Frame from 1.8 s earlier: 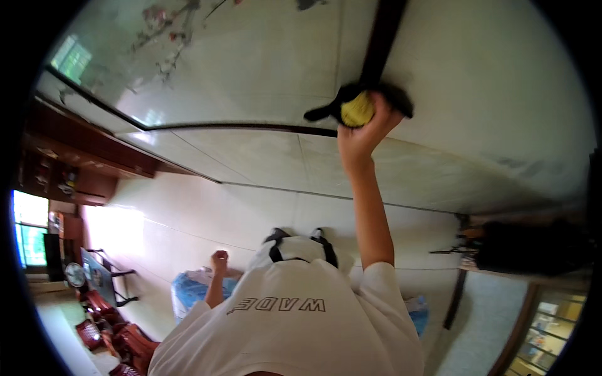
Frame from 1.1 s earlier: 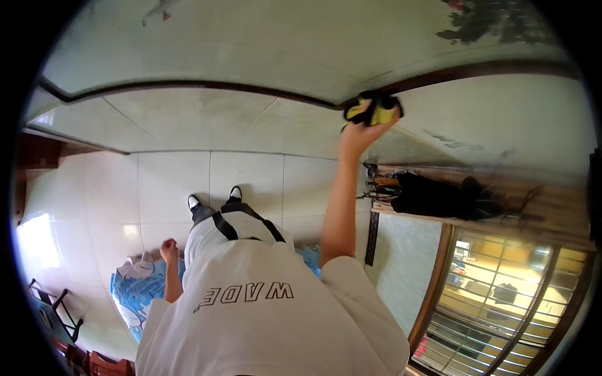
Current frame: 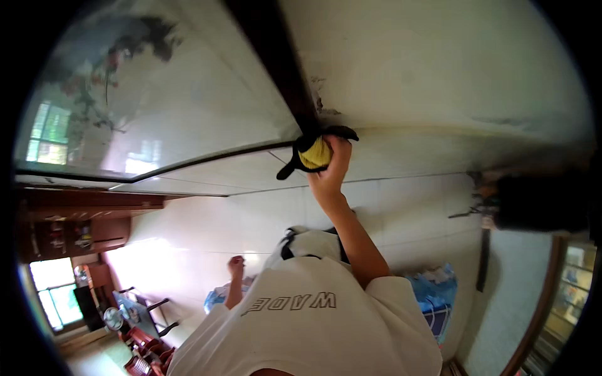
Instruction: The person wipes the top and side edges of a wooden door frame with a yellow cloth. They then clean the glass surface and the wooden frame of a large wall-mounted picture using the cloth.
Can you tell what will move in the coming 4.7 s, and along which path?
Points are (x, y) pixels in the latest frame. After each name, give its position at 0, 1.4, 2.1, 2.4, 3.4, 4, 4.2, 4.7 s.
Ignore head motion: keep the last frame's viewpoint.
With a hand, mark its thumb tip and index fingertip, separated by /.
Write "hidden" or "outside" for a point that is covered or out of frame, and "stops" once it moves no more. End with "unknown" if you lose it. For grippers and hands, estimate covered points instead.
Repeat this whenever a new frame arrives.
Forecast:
yellow cloth with black trim: (315, 151) (280, 149) (238, 241) (249, 250) (293, 333) (367, 223) (371, 222) (370, 216)
left hand: (239, 258)/(239, 257) (258, 273)/(257, 271) (268, 288)/(268, 287) (282, 305)/(281, 305) (308, 323)/(308, 322) (283, 298)/(283, 297) (274, 293)/(275, 293) (275, 252)/(274, 251)
right hand: (310, 155)/(322, 137) (273, 170)/(284, 129) (252, 239)/(241, 218) (256, 266)/(245, 244) (284, 328)/(274, 320) (362, 215)/(357, 206) (370, 213)/(364, 205) (381, 197)/(364, 197)

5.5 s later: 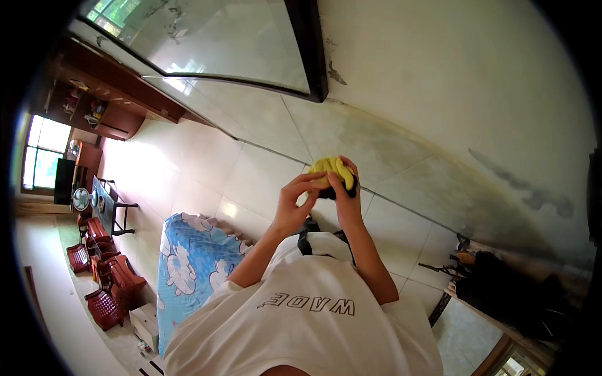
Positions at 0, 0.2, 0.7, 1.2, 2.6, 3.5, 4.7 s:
yellow cloth with black trim: (333, 176) (366, 202) (395, 226) (402, 214) (295, 61) outside hidden
left hand: (314, 194)/(320, 183) (288, 199)/(293, 192) (265, 306)/(267, 309) (264, 270)/(267, 271) (258, 214)/(262, 212) (262, 190)/(265, 188) (267, 183)/(270, 179)
right hand: (332, 175)/(341, 159) (370, 201)/(380, 183) (411, 230)/(404, 216) (421, 217)/(411, 203) (288, 56)/(301, 53) outside unknown

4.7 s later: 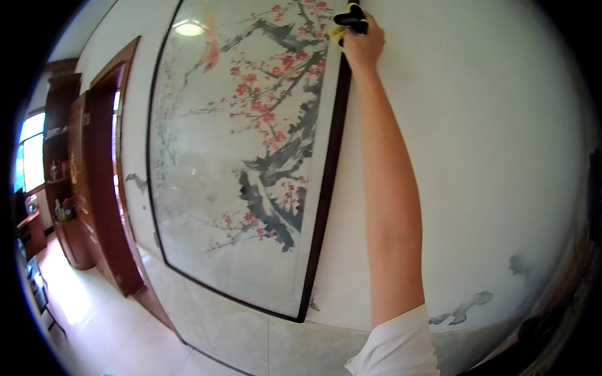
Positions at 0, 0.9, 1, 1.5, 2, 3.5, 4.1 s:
yellow cloth with black trim: (347, 23) (342, 149) (342, 171) (207, 363) (156, 347) (152, 265) (155, 245)
left hand: outside outside outside (185, 369)/(202, 365) (146, 337)/(157, 338) (143, 269)/(148, 262) (149, 252)/(159, 240)
right hand: (348, 24)/(356, 12) (342, 150)/(349, 136) (342, 173)/(347, 161) (213, 365)/(206, 349) (155, 358)/(152, 338) (154, 270)/(159, 259) (146, 248)/(161, 249)

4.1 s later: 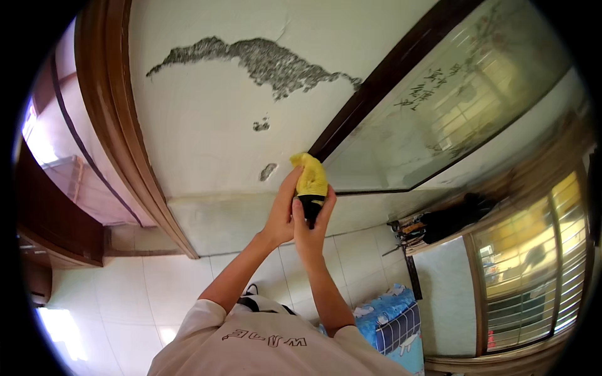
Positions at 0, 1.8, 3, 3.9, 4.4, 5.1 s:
yellow cloth with black trim: (309, 184) (343, 224) hidden (413, 65) (368, 123) (330, 172)
left hand: (308, 203)/(301, 169) (357, 155)/(391, 132) (322, 163)/(344, 126) (302, 199)/(300, 162) (302, 198)/(305, 160) (270, 184)/(301, 158)
right hand: (296, 201)/(321, 183) (348, 232)/(340, 216) unknown

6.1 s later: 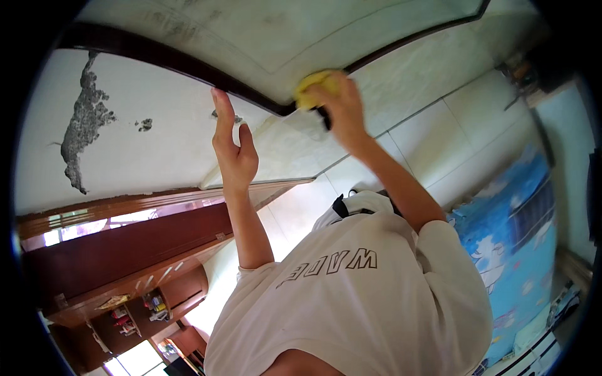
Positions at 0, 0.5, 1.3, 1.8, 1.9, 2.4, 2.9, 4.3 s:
yellow cloth with black trim: (318, 91) (328, 90) (335, 84) (307, 105) (318, 96) (353, 72) (360, 63) (412, 43)
left hand: (241, 126)/(223, 86) (254, 122)/(223, 89) (261, 118)/(224, 81) (264, 117)/(225, 81) unknown
right hand: (319, 101)/(310, 90) (335, 107)/(321, 89) (343, 96)/(329, 83) (313, 112)/(303, 104) (318, 108)/(309, 99) (356, 83)/(347, 70) (363, 72)/(362, 59) (413, 51)/(407, 45)

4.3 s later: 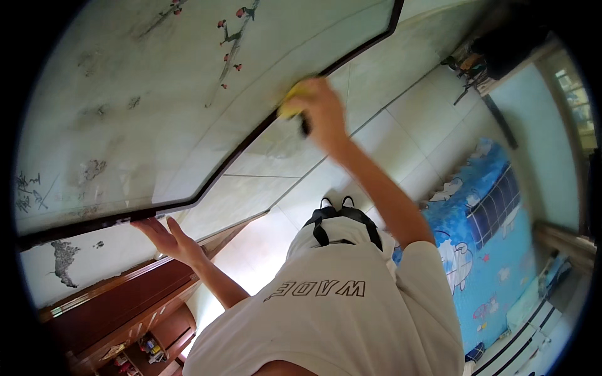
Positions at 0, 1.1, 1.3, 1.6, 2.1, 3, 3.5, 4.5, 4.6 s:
yellow cloth with black trim: (297, 100) (362, 49) (370, 42) (381, 22) (378, 7) (302, 56) (181, 169) (208, 40) outside
left hand: (167, 216)/(132, 220) (158, 201)/(126, 222) (176, 155)/(121, 182) (232, 79)/(146, 93) (234, 78)/(148, 94) (147, 195)/(102, 177) (130, 228)/(82, 205) (153, 226)/(112, 222) (153, 222)/(111, 220)
right hand: (299, 109)/(292, 103) (363, 61)/(362, 45) (369, 53)/(374, 37) (372, 29)/(383, 14) (354, 23)/outside (303, 69)/(289, 69) (200, 187)/(180, 195) (211, 77)/(199, 64) outside

